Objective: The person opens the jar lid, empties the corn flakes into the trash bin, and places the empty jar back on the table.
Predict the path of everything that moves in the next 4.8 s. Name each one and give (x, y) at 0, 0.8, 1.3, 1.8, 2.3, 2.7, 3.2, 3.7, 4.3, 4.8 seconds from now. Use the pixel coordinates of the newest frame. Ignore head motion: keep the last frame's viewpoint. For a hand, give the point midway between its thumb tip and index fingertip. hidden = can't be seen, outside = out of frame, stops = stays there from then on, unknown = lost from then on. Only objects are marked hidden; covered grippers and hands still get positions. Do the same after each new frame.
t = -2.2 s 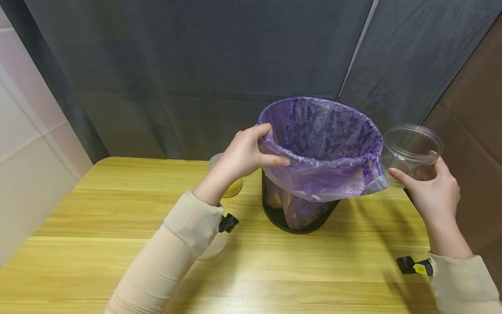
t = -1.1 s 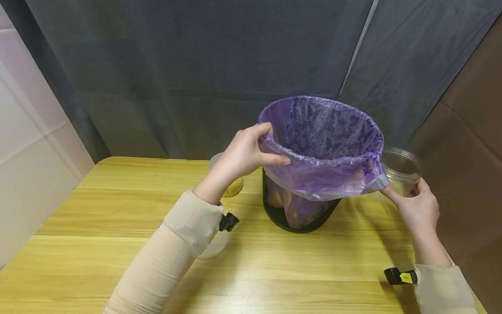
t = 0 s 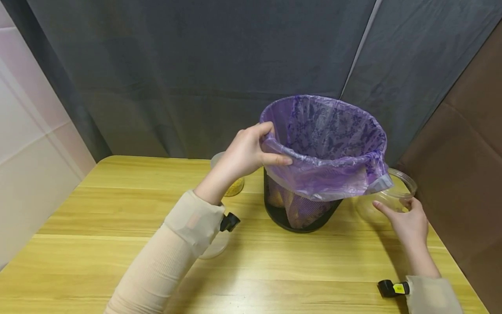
empty clear plastic jar: (388, 195) (386, 199) (382, 202) (380, 203) stops
right hand: (377, 199) (375, 202) (373, 204) (373, 207) (372, 207) (372, 207) (373, 206) (380, 200) (389, 195) (404, 185)

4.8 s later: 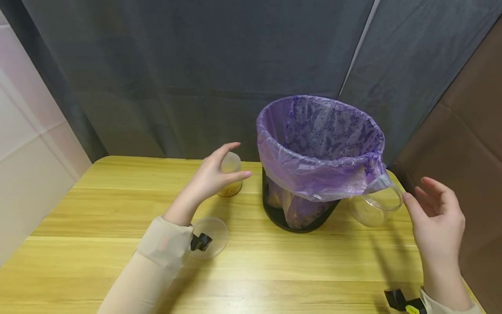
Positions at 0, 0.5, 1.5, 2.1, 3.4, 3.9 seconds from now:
left hand: (235, 157) (227, 159) (214, 158) (212, 160) stops
right hand: (401, 185) (421, 193) (375, 210) (311, 210) (250, 212) (244, 214)

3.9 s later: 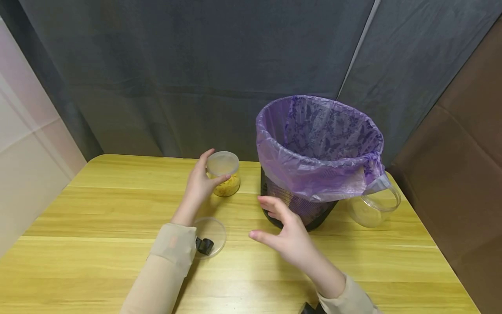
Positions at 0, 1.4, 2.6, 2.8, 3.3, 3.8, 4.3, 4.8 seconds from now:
clear jar of corn flakes: (224, 176) (224, 185) (225, 191) (225, 193) (227, 195) (228, 197) (229, 199) (230, 200)
translucent round jar lid: (223, 162) (223, 170) (224, 175) (225, 175) (227, 178) (229, 180) (230, 182) (232, 184)
left hand: (211, 162) (209, 165) (211, 168) (212, 170) (213, 173) (215, 175) (217, 178) (218, 181)
right hand: (243, 215) (241, 211) (231, 195) stops

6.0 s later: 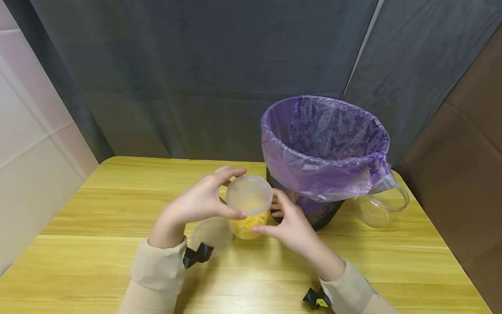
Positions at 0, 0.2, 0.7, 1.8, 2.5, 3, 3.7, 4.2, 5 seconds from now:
clear jar of corn flakes: (249, 210) (252, 212) (260, 223) (263, 240) (263, 244) (262, 247) stops
translucent round jar lid: (249, 194) (252, 197) (260, 208) (263, 227) (263, 231) (262, 235) (264, 235) (265, 236) (266, 239)
left hand: (236, 192) (239, 196) (247, 205) (252, 224) (252, 231) (253, 235) (254, 235) (256, 236) (260, 241)
right hand: (247, 208) (249, 211) (258, 220) (260, 237) (259, 241) stops

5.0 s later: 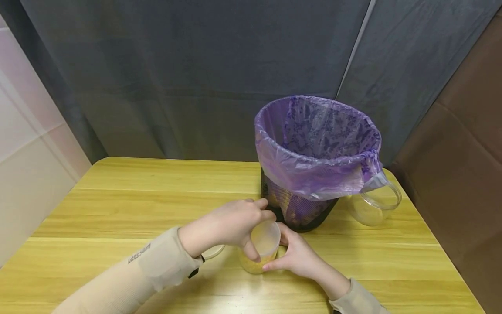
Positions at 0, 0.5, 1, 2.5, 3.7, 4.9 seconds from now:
left hand: (255, 240) (255, 240) (256, 240) (262, 242) (259, 243) (264, 234)

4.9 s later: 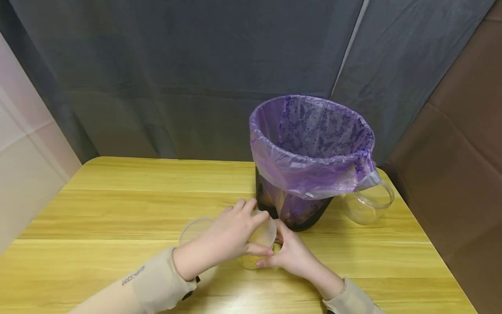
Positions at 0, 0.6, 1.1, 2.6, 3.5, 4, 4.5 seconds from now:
left hand: (259, 234) (258, 232) (253, 240) (260, 232) (251, 245) (250, 242) (254, 239)

